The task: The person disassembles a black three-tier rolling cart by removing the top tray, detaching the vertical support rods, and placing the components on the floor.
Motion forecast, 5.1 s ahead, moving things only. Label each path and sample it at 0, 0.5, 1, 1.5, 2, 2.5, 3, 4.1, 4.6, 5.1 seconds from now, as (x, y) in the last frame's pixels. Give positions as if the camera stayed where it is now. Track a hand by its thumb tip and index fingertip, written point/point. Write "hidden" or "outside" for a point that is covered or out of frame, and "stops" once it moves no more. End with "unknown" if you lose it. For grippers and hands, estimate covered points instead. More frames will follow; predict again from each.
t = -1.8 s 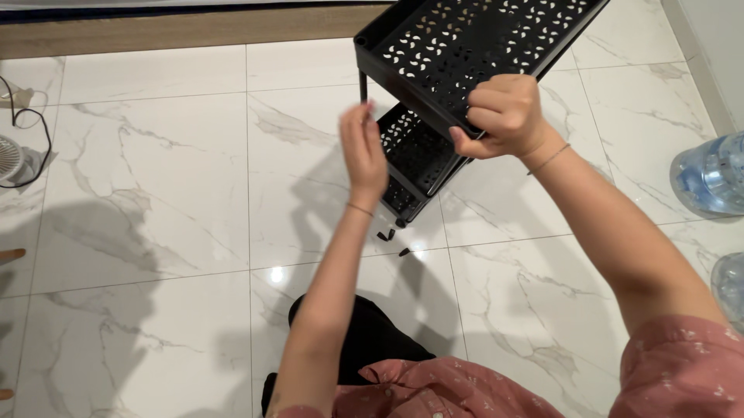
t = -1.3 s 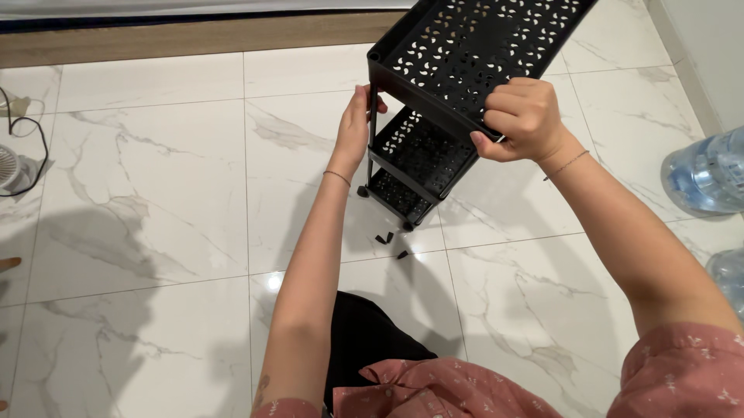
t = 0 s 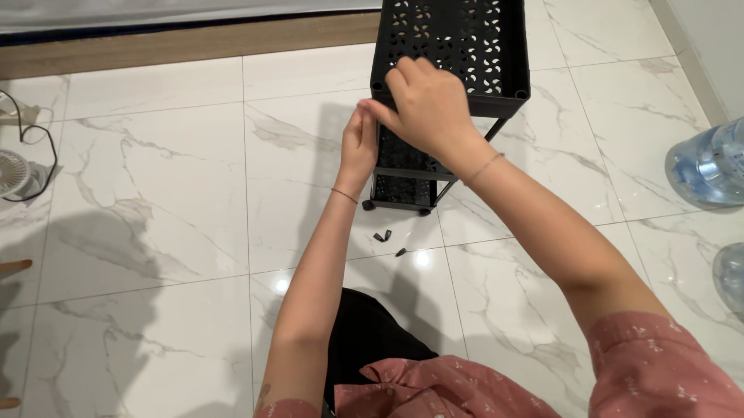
black rolling cart: (412, 163) (404, 160) (410, 156) (414, 161) (414, 163) (416, 164) (418, 164) (404, 159) (389, 137) (382, 144)
black perforated tray: (451, 41) (448, 38) (454, 33) (453, 33) (452, 38) (453, 41) (460, 48) (445, 50) (408, 48) (401, 47)
black support rod: (491, 134) (491, 134) (491, 134) (491, 134) (491, 134) (491, 134) (491, 134) (491, 134) (491, 134) (440, 145)
left hand: (368, 107)/(385, 108) (370, 110)/(388, 121) (375, 98)/(392, 117) (381, 109)/(388, 107) (388, 115)/(383, 107) (391, 118)/(377, 97) (389, 118)/(367, 89) (373, 119)/(375, 126) (381, 153)/(352, 135) (463, 140)/(462, 126)
right hand: (366, 105)/(400, 94) (364, 107)/(400, 104) (367, 97)/(408, 99) (363, 88)/(407, 94) (362, 94)/(407, 101) (367, 89)/(411, 104) (369, 90)/(414, 108) (367, 118)/(400, 101) (441, 138)/(451, 95) (427, 117)/(472, 115)

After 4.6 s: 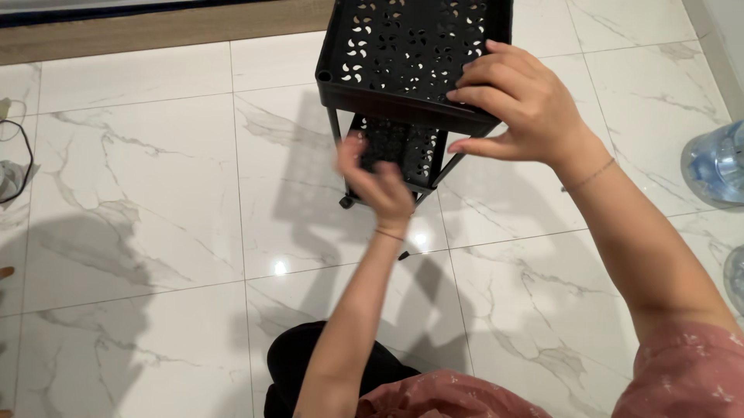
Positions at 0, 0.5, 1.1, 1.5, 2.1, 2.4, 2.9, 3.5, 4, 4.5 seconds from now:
black rolling cart: (398, 151) (388, 152) (380, 141) (386, 157) stops
black perforated tray: (416, 44) (408, 43) (395, 23) (389, 11) (412, 4) (400, 13) (406, 27) (428, 42) (433, 42) (435, 26)
black support rod: (450, 166) (452, 153) (441, 141) (423, 152) stops
left hand: (385, 158)/(354, 138) (474, 141)/(472, 125) (452, 133)/(452, 125) (325, 82)/(327, 46) outside (265, 16)/outside (276, 17)/(284, 3) (278, 3)/(309, 19) outside/(313, 18) outside
right hand: (452, 144)/(465, 97) (436, 120)/(486, 117) (428, 93)/(483, 92) (411, 103)/(471, 103) outside outside (554, 13)/(513, 14) (571, 29)/(537, 37) (576, 37)/(543, 47) (583, 35)/(559, 36)

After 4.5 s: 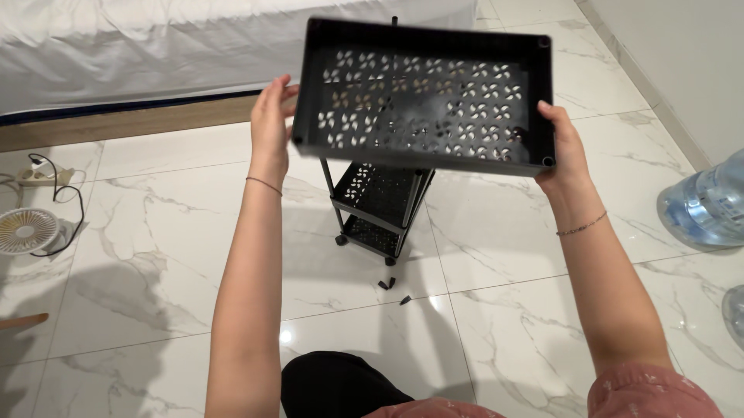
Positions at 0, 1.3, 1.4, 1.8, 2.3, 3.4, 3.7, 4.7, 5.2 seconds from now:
black rolling cart: (381, 197) (392, 170) (392, 169) (390, 166) (387, 164) (373, 159) (366, 163) stops
black perforated tray: (424, 99) (470, 207) (467, 209) (461, 229) (458, 238) (462, 218) stops
black support rod: (414, 197) (414, 197) (414, 197) (414, 197) (414, 197) (416, 182) (426, 174) (431, 164) (443, 154)
left hand: (279, 81)/(295, 76) (337, 168)/(338, 164) (337, 168)/(338, 164) (335, 168)/(335, 164) (334, 168)/(335, 165) (331, 166)/(329, 159) (340, 186)/(334, 176) (384, 214)/(385, 220) (372, 213)/(373, 219)
right hand: (544, 103)/(527, 103) (464, 234)/(456, 235) (460, 237)/(451, 239) (453, 263)/(448, 263) (446, 274)/(441, 276) (407, 198)/(401, 188) (418, 190)/(413, 181) (406, 168)/(423, 192) (454, 156)/(438, 166)

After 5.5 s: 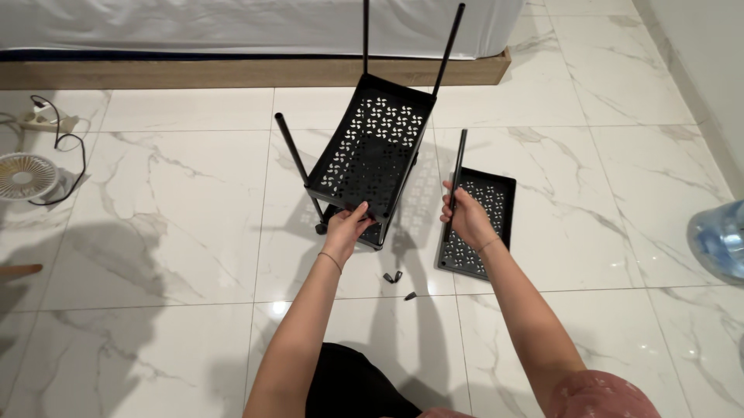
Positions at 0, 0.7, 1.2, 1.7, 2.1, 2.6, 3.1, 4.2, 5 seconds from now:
black rolling cart: (370, 153) (356, 145) (354, 142) (351, 147) (333, 162) (317, 171) (323, 169) (329, 170) (328, 172)
black support rod: (456, 183) (432, 226) (431, 218) (427, 222) (420, 214) stops
black support rod: (448, 49) (448, 49) (448, 49) (448, 49) (448, 49) (377, 67) (377, 74) (379, 68) (389, 85)
left hand: (364, 204)/(365, 209) (348, 204)/(350, 209) (346, 202)/(348, 208) (344, 207)/(341, 208) (305, 214)/(304, 210) (266, 213)/(267, 212) (273, 211)/(271, 209) stops
right hand: (458, 191)/(444, 185) (433, 238)/(435, 238) (435, 232)/(437, 232) (431, 216)/(441, 207) (435, 150)/(450, 132) (384, 100)/(390, 101) (405, 96)/(408, 120) (403, 103)/(421, 123) (403, 117)/(422, 139)

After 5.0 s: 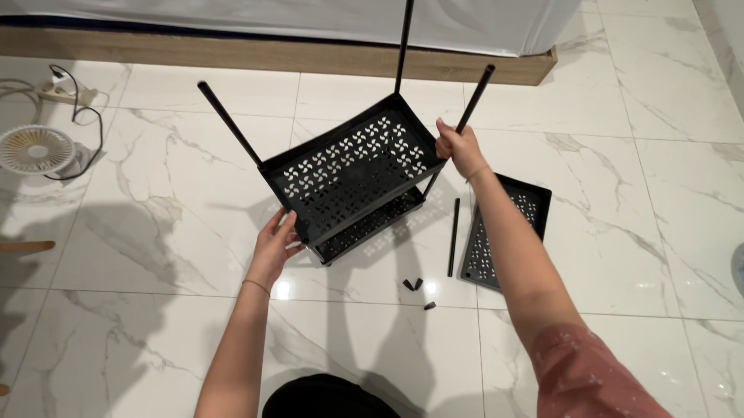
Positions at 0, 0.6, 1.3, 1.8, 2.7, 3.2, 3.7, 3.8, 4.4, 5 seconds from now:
black rolling cart: (352, 174) (355, 172) (353, 176) (346, 183) (341, 176) (333, 182) (324, 183) stops
black support rod: (470, 109) (475, 114) (473, 137) (462, 160) (467, 125) (471, 189) (433, 225) (432, 234) (435, 234) (441, 240)
left hand: (294, 213)/(290, 207) (316, 206)/(290, 201) (376, 202)/(362, 177) (423, 207)/(417, 201) (412, 204)/(408, 196) (332, 219)/(330, 227) (323, 206)/(320, 209) stops
right hand: (439, 120)/(457, 145) (451, 116)/(459, 147) (445, 138)/(455, 167) (434, 163)/(447, 191) (462, 148)/(447, 139) (463, 204)/(456, 197) (429, 238)/(434, 232) (430, 243)/(432, 240) (427, 250)/(435, 249) (439, 180)/(452, 175)

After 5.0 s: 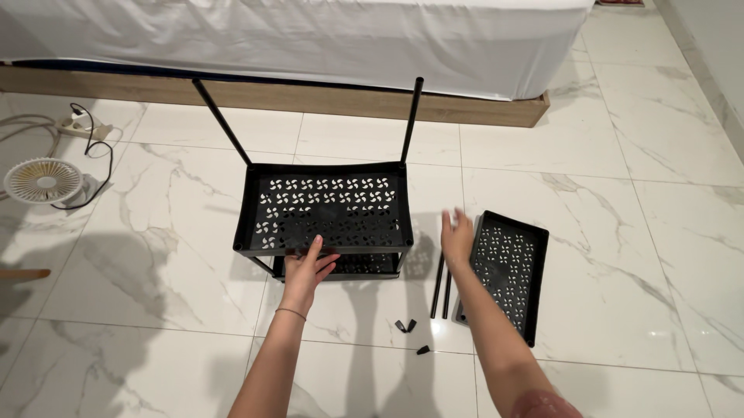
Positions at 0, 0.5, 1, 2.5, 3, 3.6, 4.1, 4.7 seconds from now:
black rolling cart: (324, 214) (318, 219) (309, 223) (309, 215) (308, 213) (311, 212) (311, 212) (310, 223)
black support rod: (412, 120) (413, 142) (405, 170) (433, 219) (427, 265) stops
left hand: (319, 237)/(320, 242) (303, 239)/(304, 240) (401, 251)/(384, 222) (333, 241)/(296, 226) (318, 244)/(269, 238) (316, 246)/(272, 235) (308, 246)/(266, 231) (286, 253)/(259, 219)
right hand: (443, 213)/(455, 207) (390, 143)/(393, 145) (394, 164)/(396, 190) (430, 226)/(429, 222) (423, 272)/(429, 266) (428, 274)/(436, 268) (422, 246)/(438, 241) (369, 160)/(384, 139)

